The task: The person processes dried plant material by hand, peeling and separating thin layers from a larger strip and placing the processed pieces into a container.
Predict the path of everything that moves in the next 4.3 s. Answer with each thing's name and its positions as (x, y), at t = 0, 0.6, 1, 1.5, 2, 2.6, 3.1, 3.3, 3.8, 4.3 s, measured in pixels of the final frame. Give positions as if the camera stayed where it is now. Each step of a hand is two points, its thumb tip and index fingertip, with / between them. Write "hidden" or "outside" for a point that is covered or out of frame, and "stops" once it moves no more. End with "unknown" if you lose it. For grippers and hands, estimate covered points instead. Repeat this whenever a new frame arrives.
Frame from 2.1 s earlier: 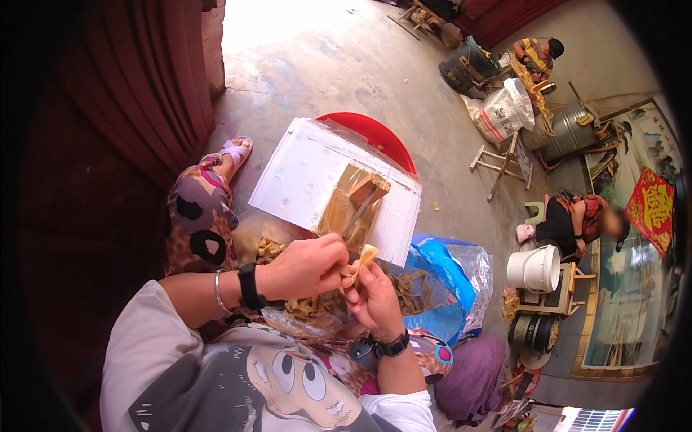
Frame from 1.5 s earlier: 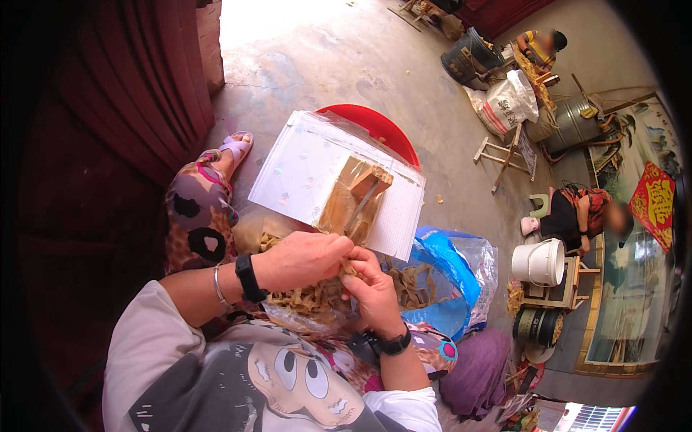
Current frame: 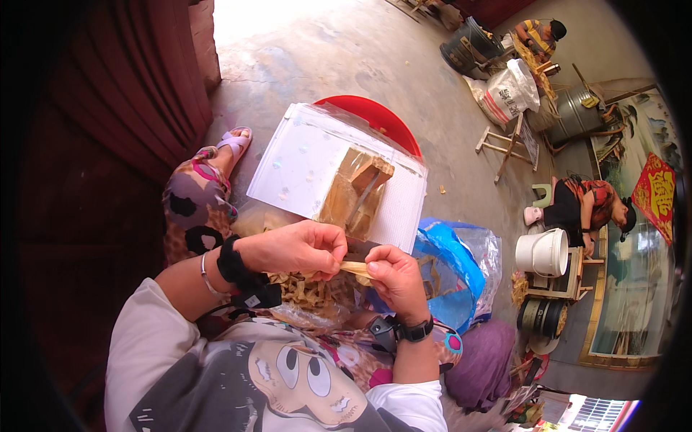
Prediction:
long pale tan strip: (356, 269) (388, 223) (397, 235) (350, 267) (338, 268) (348, 277) (347, 261) (352, 259) (353, 265) (341, 252)
left hand: (341, 270)/(338, 267) (318, 217)/(324, 214) (325, 216)/(333, 224) (337, 262)/(352, 253) (339, 294)/(325, 308) (342, 270)/(350, 261) (338, 252)/(336, 246) (343, 264)/(339, 257) (331, 257)/(320, 267) (323, 249)/(318, 250)
right hand: (371, 264)/(366, 258) (399, 232)/(398, 232) (399, 243)/(411, 233) (357, 267)/(342, 267) (342, 284)/(337, 259) (361, 258)/(347, 257) (349, 274)/(338, 254) (353, 268)/(342, 251) (376, 268)/(372, 265) (363, 259)/(360, 254)

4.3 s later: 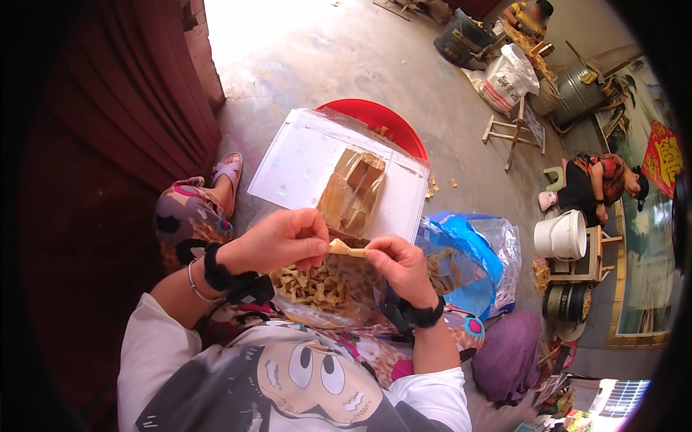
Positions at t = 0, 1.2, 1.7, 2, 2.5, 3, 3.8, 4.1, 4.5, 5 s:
long pale tan strip: (347, 249) (347, 228) (355, 234) (349, 236) (363, 242) (361, 248) (348, 253) (358, 249) (349, 265) (356, 222)
left hand: (327, 247)/(323, 249) (322, 223)/(323, 218) (321, 230)/(332, 218) (316, 216)/(318, 209) (345, 265)/(353, 253) (340, 254)/(348, 243) (338, 251)/(330, 248) (338, 242)/(332, 247) (348, 256)/(343, 263) (327, 212)/(335, 206)
right hand: (370, 255)/(367, 250) (366, 241)/(365, 233) (366, 240)/(360, 244) (368, 270)/(357, 265) (361, 253)/(356, 241) (366, 247)/(353, 242) (356, 254)/(344, 251) (379, 254)/(373, 252) (352, 262)/(348, 260) (373, 235)/(372, 232)

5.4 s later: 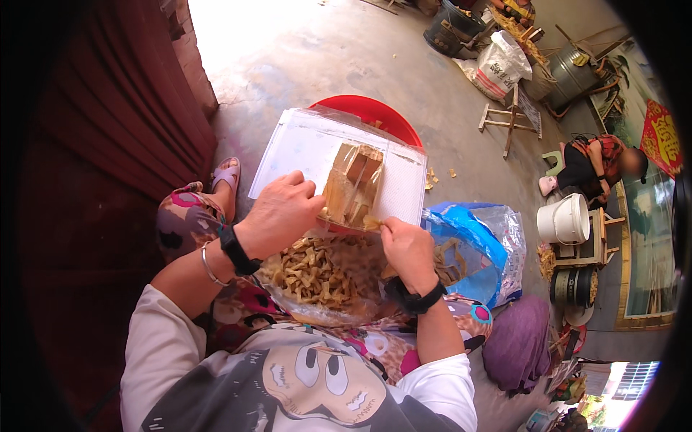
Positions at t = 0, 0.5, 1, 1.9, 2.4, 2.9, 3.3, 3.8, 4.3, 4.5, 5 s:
long pale tan strip: (370, 222) (351, 238) (356, 243) (345, 254) (359, 246) (353, 254) (354, 259) (361, 210) (356, 245) (366, 254) (372, 236)
left hand: (308, 215)/(313, 209) (319, 216)/(325, 206) (347, 269)/(359, 249) (337, 246)/(335, 237) (342, 245)/(333, 254) (342, 236)/(340, 243) (344, 252)/(341, 253) (328, 211)/(336, 202) (332, 235)/(348, 225) (313, 207)/(327, 198) (326, 243)/(328, 240)
right hand: (382, 228)/(384, 226) (369, 271)/(359, 268) (361, 254)/(356, 237) (355, 259)/(339, 251) (380, 245)/(374, 245) (375, 250)/(371, 249) (364, 254)/(359, 252) (378, 222)/(378, 216) (362, 245)/(356, 253) (375, 251)/(369, 260) (383, 254)/(370, 241)

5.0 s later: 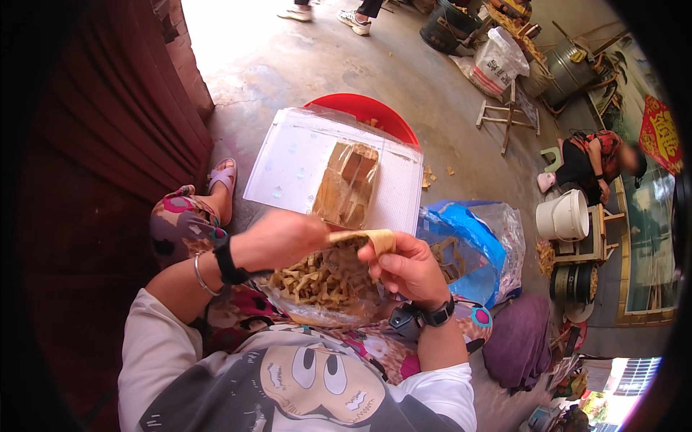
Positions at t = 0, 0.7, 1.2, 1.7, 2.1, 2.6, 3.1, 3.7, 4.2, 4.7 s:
long pale tan strip: (369, 238) (355, 242) (345, 245) (349, 240) (354, 249) (347, 263) (360, 199) (353, 240) (359, 244) (347, 269)
left hand: (321, 245)/(324, 242) (331, 245)/(338, 236) (338, 252)/(339, 242) (338, 248)/(337, 242) (332, 245)/(326, 259) (340, 259)/(339, 262) (321, 205)/(330, 199) (313, 222)/(323, 209) (346, 250)/(353, 239) (333, 258)/(342, 246)
right hand: (380, 257)/(366, 243) (371, 237)/(355, 233) (348, 253)/(347, 239) (356, 247)/(341, 234) (379, 247)/(375, 247) (355, 258)/(353, 258) (380, 217)/(378, 215) (368, 264)/(362, 263) (360, 249)/(355, 229) (356, 248)/(348, 235)

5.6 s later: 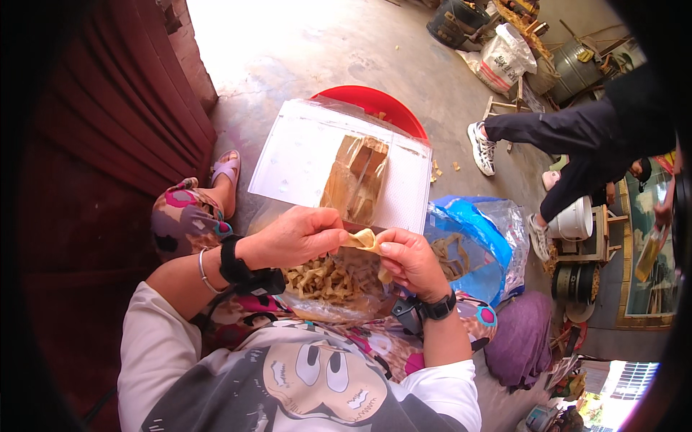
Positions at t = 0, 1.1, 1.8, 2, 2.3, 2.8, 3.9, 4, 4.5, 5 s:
long pale tan strip: (364, 241) (356, 251) (362, 207) (380, 213) (359, 235) (355, 246) (368, 241) (367, 238) (361, 250) (358, 244)
left hand: (344, 235)/(334, 247) (334, 250)/(335, 244) (325, 209)/(330, 203) (315, 200)/(318, 195) (329, 232)/(348, 219) (342, 266)/(333, 273) (351, 231)/(355, 234) (349, 235)/(351, 231) (344, 250)/(345, 240) (347, 244)/(336, 238)
right hand: (382, 244)/(375, 242) (373, 251)/(367, 251) (375, 216)/(377, 215) (386, 213)/(388, 217) (369, 239)/(360, 248) (366, 258)/(355, 238) (369, 253)/(362, 243) (377, 243)/(368, 236) (352, 253)/(353, 231) (361, 254)/(346, 247)

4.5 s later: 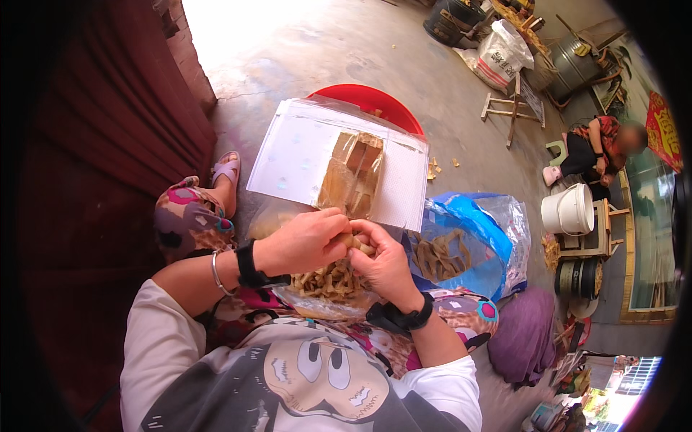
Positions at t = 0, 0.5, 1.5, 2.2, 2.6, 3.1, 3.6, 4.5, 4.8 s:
long pale tan strip: (360, 245) (357, 238) (357, 253) (367, 222) (371, 228) (368, 230) (354, 239) (356, 235) (360, 233)
left hand: (342, 245)/(344, 235) (345, 239)/(334, 233) (349, 244)/(344, 247) (337, 235)/(350, 216) (332, 217)/(335, 209) (350, 238)/(357, 234) (340, 249)/(346, 237) (340, 234)/(332, 243) (335, 227)/(329, 245)
right hand: (351, 247)/(352, 226) (360, 248)/(345, 242) (370, 248)/(365, 242) (379, 240)/(369, 253) (385, 258)/(374, 249) (367, 241)/(364, 226) (357, 242)/(353, 231) (373, 233)/(363, 231) (388, 230)/(381, 232)

